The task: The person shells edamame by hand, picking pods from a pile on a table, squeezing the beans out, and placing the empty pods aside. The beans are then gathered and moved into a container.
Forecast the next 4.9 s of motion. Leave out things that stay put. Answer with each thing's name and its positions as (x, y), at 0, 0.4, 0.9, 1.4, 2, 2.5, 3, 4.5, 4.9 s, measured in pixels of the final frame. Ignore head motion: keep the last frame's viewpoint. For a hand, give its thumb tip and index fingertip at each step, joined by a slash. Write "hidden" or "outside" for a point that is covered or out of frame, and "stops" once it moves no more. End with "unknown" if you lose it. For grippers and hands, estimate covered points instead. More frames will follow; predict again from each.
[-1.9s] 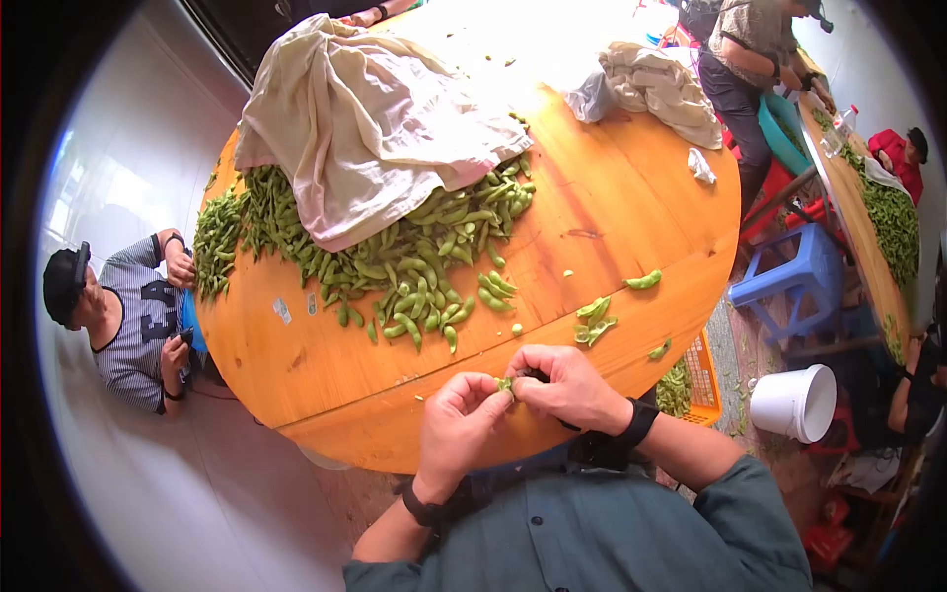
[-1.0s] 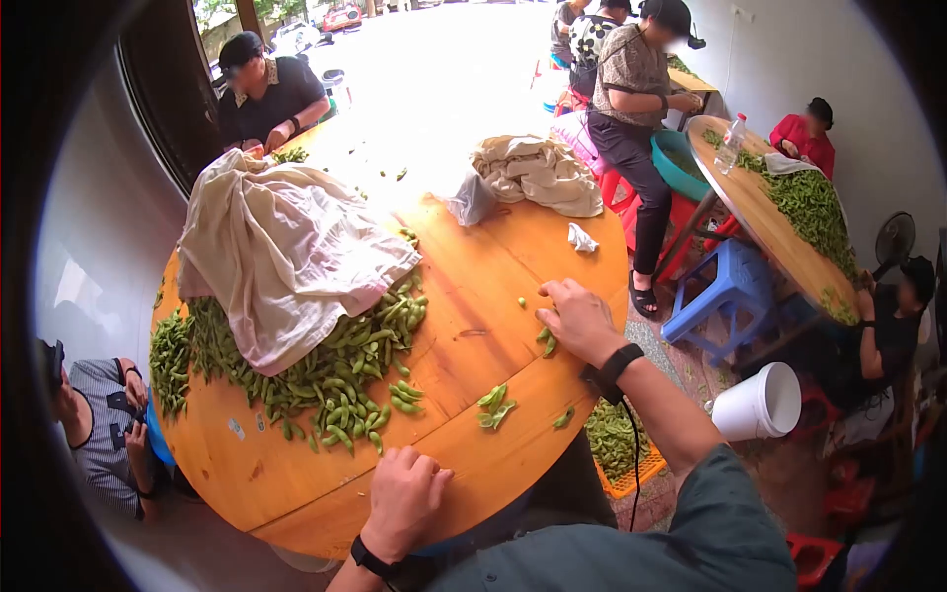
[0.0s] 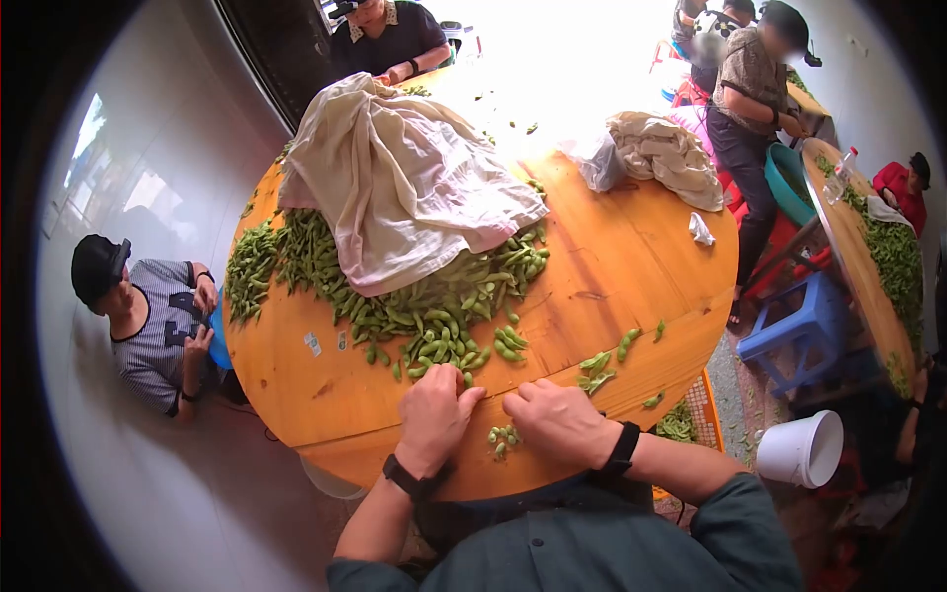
green edamame pod: (465, 379) (476, 381) (522, 404) (526, 411) (516, 410) (508, 417) hidden hidden hidden
curved green edamame pod: (479, 360) (479, 360) (479, 360) (479, 360) (479, 360) (479, 360) (479, 360) (486, 368) (511, 390)
left hand: (471, 389)/(461, 384) (474, 389)/(465, 383) (510, 417)/(505, 410) (516, 423)/(511, 418) (503, 415)/(503, 414) (496, 406)/(507, 417) (504, 407)/(508, 416) (482, 382)/(474, 376) (505, 399)/(504, 391)
right hand: (524, 417)/(524, 409) (552, 407)/(540, 399) (529, 411)/(520, 397) (529, 419)/(528, 412) (524, 419)/(523, 413) (510, 423)/(512, 407) (517, 420)/(526, 415) (542, 402)/(531, 392) (544, 386)/(539, 372)

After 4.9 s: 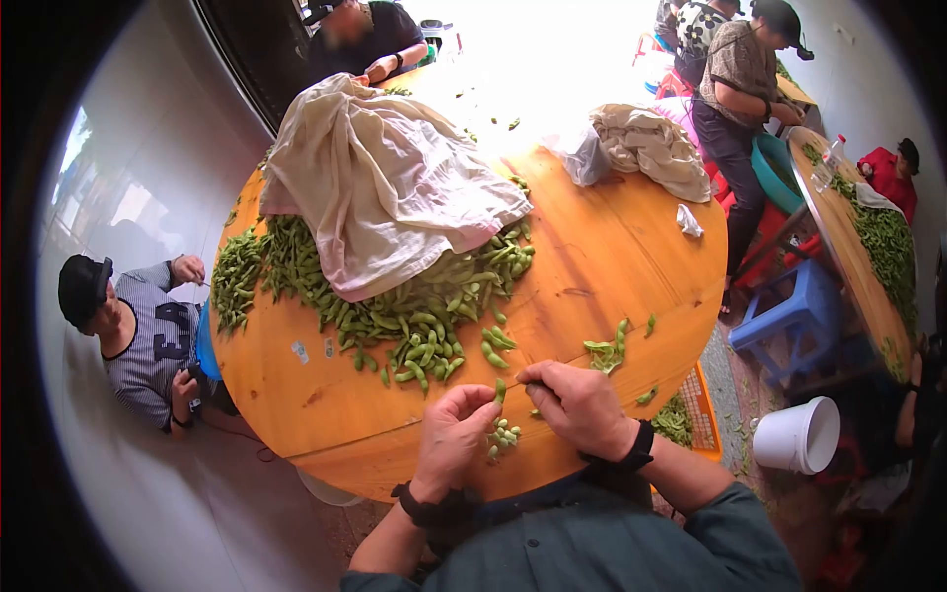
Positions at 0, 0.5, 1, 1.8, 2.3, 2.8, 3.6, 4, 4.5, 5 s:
curved green edamame pod: (500, 392) (506, 406) (507, 415) (498, 420) (493, 418) (489, 419) (526, 419) (581, 358) stops
plump green edamame pod: (493, 357) (493, 357) (493, 357) (493, 357) (493, 357) (493, 357) (493, 357) (493, 357) (493, 364) (512, 404)
shelled green bean: hidden hidden hidden hidden hidden hidden hidden (536, 385) (518, 417) hidden
left hand: (495, 402)/(493, 394) (501, 419)/(498, 412) (499, 423)/(496, 417) (493, 430)/(489, 420) (483, 418)/(489, 425) (483, 430)/(479, 423) (505, 413)/(506, 387) (519, 448)/(528, 424) (478, 372)/(479, 359) (504, 405)/(510, 405)
right hand: (534, 387)/(528, 373) (523, 409)/(511, 404) (515, 411)/(508, 403) (512, 418)/(506, 426) (500, 421)/(502, 417) (499, 418)/(504, 412) (544, 405)/(546, 398) (594, 363)/(592, 351) (534, 419)/(522, 412) (531, 403)/(523, 388)

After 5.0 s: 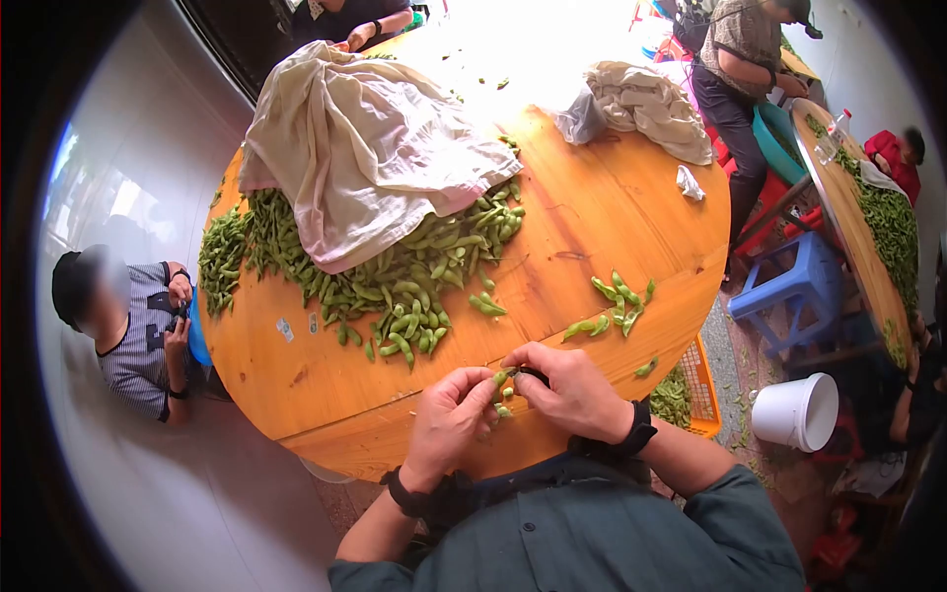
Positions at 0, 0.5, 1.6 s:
left hand: (492, 380)/(499, 379) (501, 394)/(489, 391) (472, 381)/(480, 382)
right hand: (521, 377)/(513, 361) (513, 377)/(505, 369) (506, 383)/(504, 380)

